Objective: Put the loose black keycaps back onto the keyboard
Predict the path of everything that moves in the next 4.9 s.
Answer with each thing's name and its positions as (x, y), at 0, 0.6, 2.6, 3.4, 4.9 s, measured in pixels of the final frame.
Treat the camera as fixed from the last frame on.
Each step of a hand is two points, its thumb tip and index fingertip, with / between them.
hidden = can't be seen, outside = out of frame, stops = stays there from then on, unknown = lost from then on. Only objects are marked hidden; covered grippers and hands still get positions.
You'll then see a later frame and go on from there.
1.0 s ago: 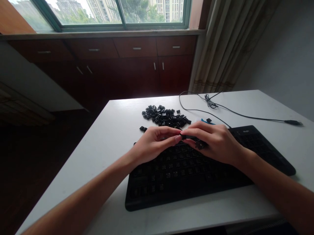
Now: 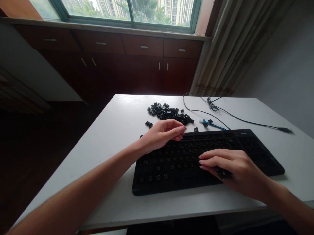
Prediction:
dark keycap puller tool: (223, 173) (224, 176) hidden (223, 188) (203, 131)
left hand: (187, 129)/(187, 131) (187, 130)/(188, 132) (185, 129)/(188, 131) (187, 130)/(188, 132) (153, 114)/(154, 109)
right hand: (209, 168)/(203, 167) (219, 171)/(202, 166) (218, 142)/(237, 176) (209, 174)/(200, 166) (195, 127)/(193, 126)

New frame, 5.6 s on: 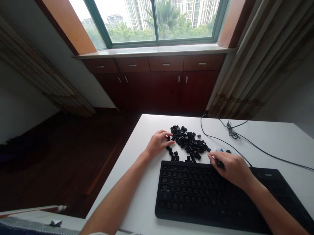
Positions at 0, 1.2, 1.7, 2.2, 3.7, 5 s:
dark keycap puller tool: (220, 164) (219, 164) (215, 178) (215, 180) (217, 178) (214, 175)
black keycap: (168, 138) (167, 132) (186, 150) (200, 167) (182, 157) (174, 189)
left hand: (175, 143)/(173, 136) (169, 130)/(169, 130) (186, 144)/(189, 146) (200, 164)/(200, 164) (184, 154)/(194, 148) (176, 198)/(176, 187)
right hand: (212, 159)/(210, 157) (212, 159)/(209, 158) (207, 169)/(202, 162) (205, 173)/(199, 163) (206, 172)/(201, 167) (203, 172)/(201, 165)

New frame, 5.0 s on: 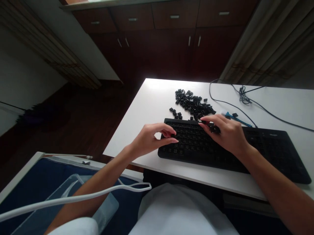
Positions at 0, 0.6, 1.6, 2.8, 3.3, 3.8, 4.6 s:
dark keycap puller tool: (214, 129) (214, 128) (210, 133) (181, 164) (177, 162) (184, 159) (178, 165)
black keycap: (173, 136) hidden (169, 148) (168, 147) stops
left hand: (175, 142)/(176, 135) (171, 156)/(175, 151) (166, 154)/(173, 151) (164, 153)/(165, 140) (163, 154)/(166, 147) (159, 154)/(163, 148) (158, 154)/(162, 151)
right hand: (203, 127)/(202, 120) (203, 127)/(202, 120) (201, 131)/(198, 125) (178, 156)/(169, 148) (176, 154)/(166, 148) (179, 155)/(169, 150) (178, 156)/(168, 152)

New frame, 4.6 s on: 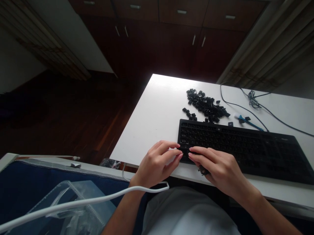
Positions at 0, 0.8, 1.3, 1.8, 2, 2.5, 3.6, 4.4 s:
dark keycap puller tool: (203, 170) (226, 155) (242, 144) (233, 133) (246, 121) (247, 124) (242, 126) (244, 128)
black keycap: hidden hidden hidden hidden (221, 117) (223, 121) (220, 127) (221, 127)
left hand: (178, 158)/(182, 154) (172, 148)/(175, 146) (184, 164)/(191, 154) (199, 151)/(206, 143) (221, 128)/(227, 118) (224, 127)/(227, 119) (217, 135)/(221, 125) (219, 122)/(222, 129)
right hand: (200, 160)/(190, 156) (213, 149)/(224, 179) (226, 138)/(227, 134) (221, 131)/(216, 125) (228, 120)/(221, 115) (228, 124)/(219, 121) (228, 125)/(220, 126) (222, 137)/(222, 124)

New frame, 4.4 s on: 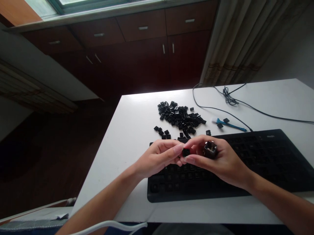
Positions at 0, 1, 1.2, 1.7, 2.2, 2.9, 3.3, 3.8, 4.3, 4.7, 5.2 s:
dark keycap puller tool: (210, 149) (210, 167) (211, 168) (210, 169) (213, 166) (211, 183) (203, 197) (183, 222) (183, 233) outside outside
black keycap: (186, 153) (185, 165) (186, 166) (186, 168) (183, 153) (178, 175) (173, 185) (160, 205) (158, 216) (159, 219) (158, 229)
left hand: (182, 147)/(189, 154) (179, 163)/(187, 165) (179, 162)/(188, 166) (180, 165)/(187, 166) (184, 163)/(180, 151) (167, 186)/(177, 175) (166, 196)/(179, 184) (162, 215)/(162, 199) (161, 229)/(158, 210) (161, 233)/(158, 211) outside/(163, 218)
right hand: (188, 165)/(185, 150) (185, 176)/(190, 162) (185, 176)/(190, 162) (185, 178)/(189, 163) (190, 164)/(187, 152) (187, 182)/(182, 171) (182, 190)/(178, 181) (170, 211)/(165, 197) (169, 221)/(163, 207) (170, 225)/(164, 210) (172, 231)/(165, 217)

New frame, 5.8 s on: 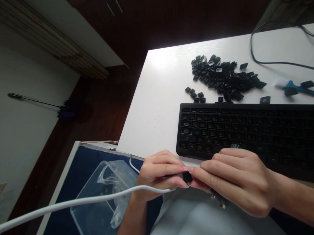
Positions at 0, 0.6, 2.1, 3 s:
dark keycap puller tool: (220, 196) (220, 191) (214, 178) (221, 185)
black keycap: (187, 177) (191, 174) (191, 158) (186, 165)
left hand: (190, 190)/(193, 170) (192, 183)/(198, 172) (189, 163)/(189, 151) (188, 174)/(184, 160)
right hand: (199, 183)/(195, 171) (197, 183)/(195, 167) (201, 164)/(194, 155) (200, 171)/(198, 163)

